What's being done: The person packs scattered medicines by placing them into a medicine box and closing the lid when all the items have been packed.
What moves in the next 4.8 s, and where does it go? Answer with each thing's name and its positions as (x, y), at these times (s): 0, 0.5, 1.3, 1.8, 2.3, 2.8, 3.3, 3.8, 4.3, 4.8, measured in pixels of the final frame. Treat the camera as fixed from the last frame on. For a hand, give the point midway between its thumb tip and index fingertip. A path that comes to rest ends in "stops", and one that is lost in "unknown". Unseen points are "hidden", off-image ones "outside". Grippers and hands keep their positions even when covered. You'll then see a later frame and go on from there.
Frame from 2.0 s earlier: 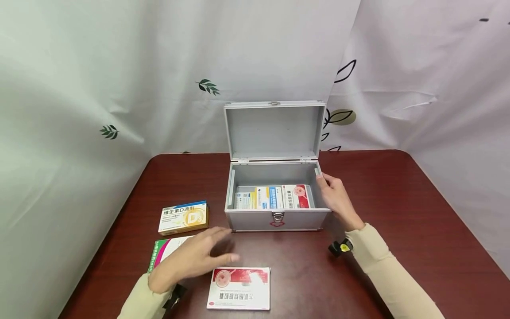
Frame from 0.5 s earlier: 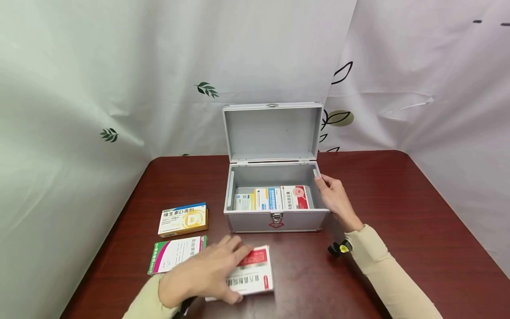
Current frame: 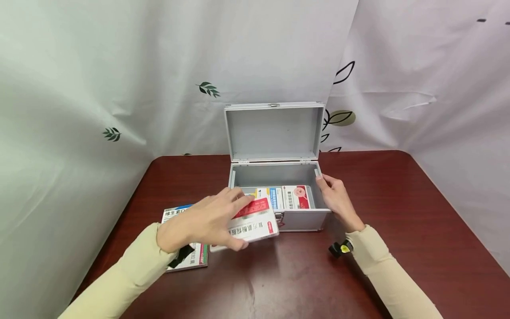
red and white medicine carton: (244, 223) (242, 198) (247, 181) (252, 189) (252, 194) (254, 198) (253, 201) (252, 201) stops
left hand: (247, 222) (241, 194) (250, 180) (257, 187) (258, 189) (257, 195) (256, 198) (254, 199) (254, 199) (258, 191)

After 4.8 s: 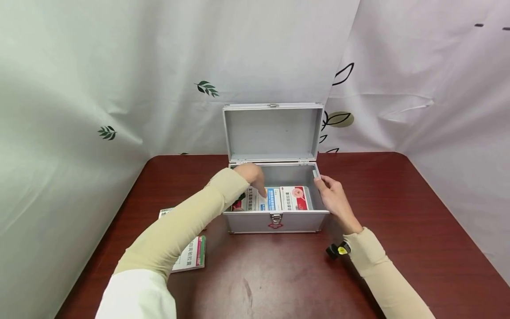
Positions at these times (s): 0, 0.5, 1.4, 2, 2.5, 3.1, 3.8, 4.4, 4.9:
orange, white and blue vitamin D carton: (165, 213) (165, 213) (184, 219) (185, 218) (183, 200) (224, 179) (265, 182) (269, 193) (272, 197)
left hand: (256, 192) (240, 169) (185, 220) (183, 218) (182, 198) (226, 179) (271, 177) (275, 189) (276, 189)

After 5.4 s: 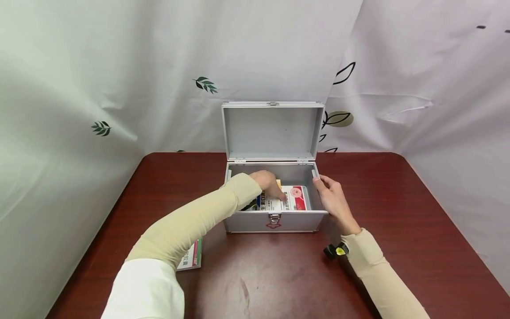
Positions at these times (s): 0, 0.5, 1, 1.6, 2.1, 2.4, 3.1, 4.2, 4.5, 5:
white, green and magenta medicine carton: (190, 256) (190, 256) (190, 256) (190, 256) (190, 256) (167, 261) (169, 253) (189, 193) (218, 184) (254, 180)
left hand: (274, 193) (276, 195) (277, 176) (228, 174) (187, 239) (180, 260) (178, 251) (199, 186) (222, 177) (257, 161)

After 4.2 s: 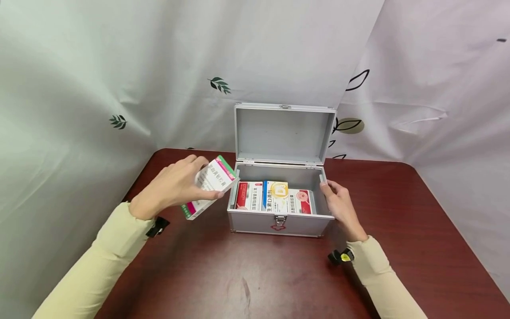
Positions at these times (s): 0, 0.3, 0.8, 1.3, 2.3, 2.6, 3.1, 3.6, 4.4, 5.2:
white, green and magenta medicine carton: (209, 187) (235, 180) (265, 180) (292, 183) (300, 198) (306, 201) (304, 204) (305, 206) (303, 207) (301, 201)
left hand: (209, 183) (232, 176) (266, 162) (294, 169) (307, 187) (310, 189) (307, 192) (305, 199) (307, 200) (265, 147)

